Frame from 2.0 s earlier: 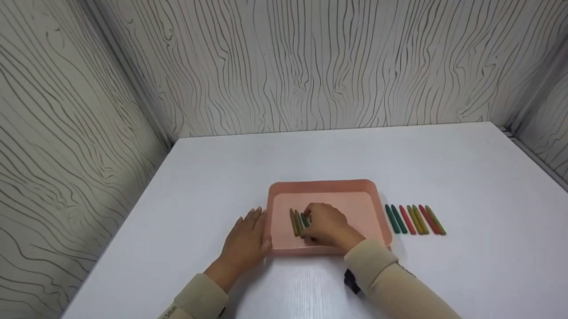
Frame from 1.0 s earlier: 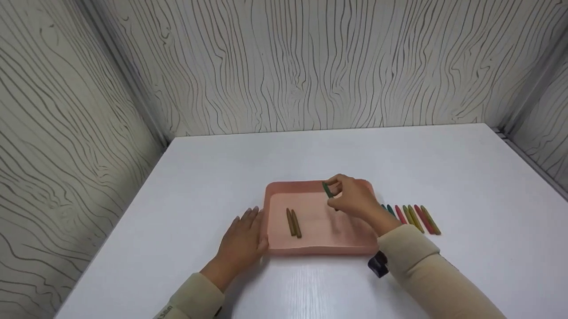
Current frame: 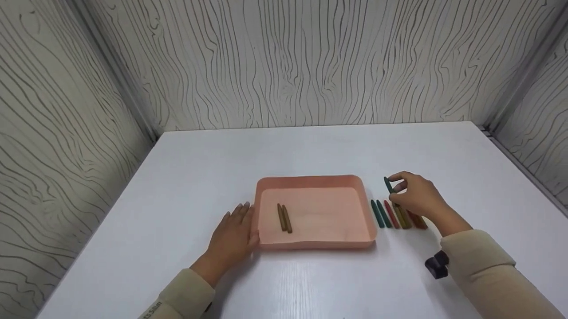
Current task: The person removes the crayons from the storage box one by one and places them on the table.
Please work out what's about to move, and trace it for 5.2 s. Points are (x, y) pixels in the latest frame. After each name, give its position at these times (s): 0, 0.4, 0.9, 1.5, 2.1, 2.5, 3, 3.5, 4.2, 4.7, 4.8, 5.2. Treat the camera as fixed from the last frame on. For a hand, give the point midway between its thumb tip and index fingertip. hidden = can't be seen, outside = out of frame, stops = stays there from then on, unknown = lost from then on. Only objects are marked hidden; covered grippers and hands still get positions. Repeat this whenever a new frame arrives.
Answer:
dark green crayon: (390, 189) (410, 198) (424, 207) (425, 213) stops
right hand: (396, 195) (415, 204) (431, 214) (432, 218) (427, 199) (413, 186) (387, 177) (353, 181) (318, 194) (303, 206) (302, 208) (298, 214)

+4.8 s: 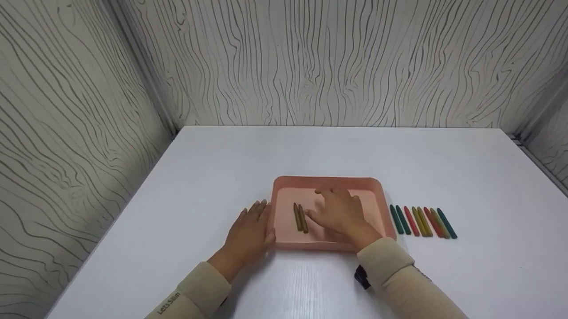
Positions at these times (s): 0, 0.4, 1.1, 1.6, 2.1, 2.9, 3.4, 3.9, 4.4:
olive brown crayon: (304, 219) (304, 219) (304, 218) (304, 216) (318, 202) (382, 191) (418, 198) (443, 210) (452, 221)
right hand: (318, 209) (314, 215) (310, 225) (308, 227) (323, 209) (388, 196) (424, 204) (448, 216) (458, 224)

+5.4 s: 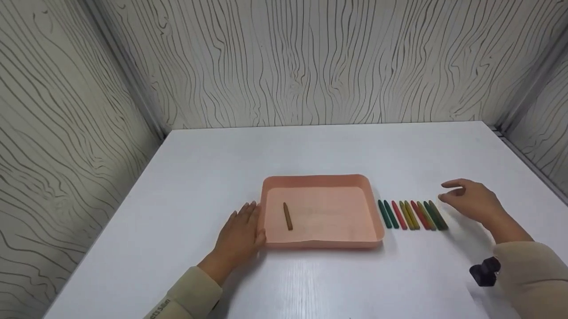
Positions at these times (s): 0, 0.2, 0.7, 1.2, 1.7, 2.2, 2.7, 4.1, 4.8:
olive brown crayon: (288, 216) (288, 216) (288, 216) (288, 216) (288, 216) (288, 216) (288, 216) (288, 214) (308, 190)
right hand: (447, 198) (446, 191) (426, 176) (382, 174) (345, 187) (320, 197) (304, 208) (296, 224) (313, 198)

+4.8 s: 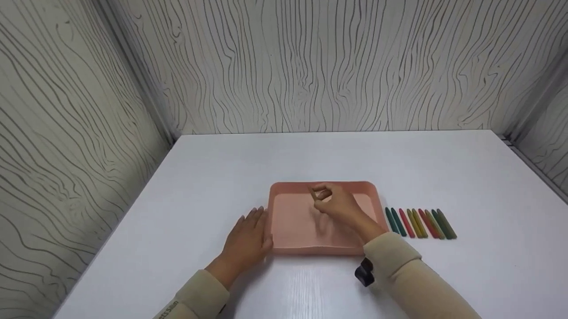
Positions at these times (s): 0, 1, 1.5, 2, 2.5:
olive brown crayon: (315, 197) (387, 188) (424, 199) (450, 210) (453, 221)
right hand: (320, 204) (394, 197) (431, 208) (457, 219) (462, 229)

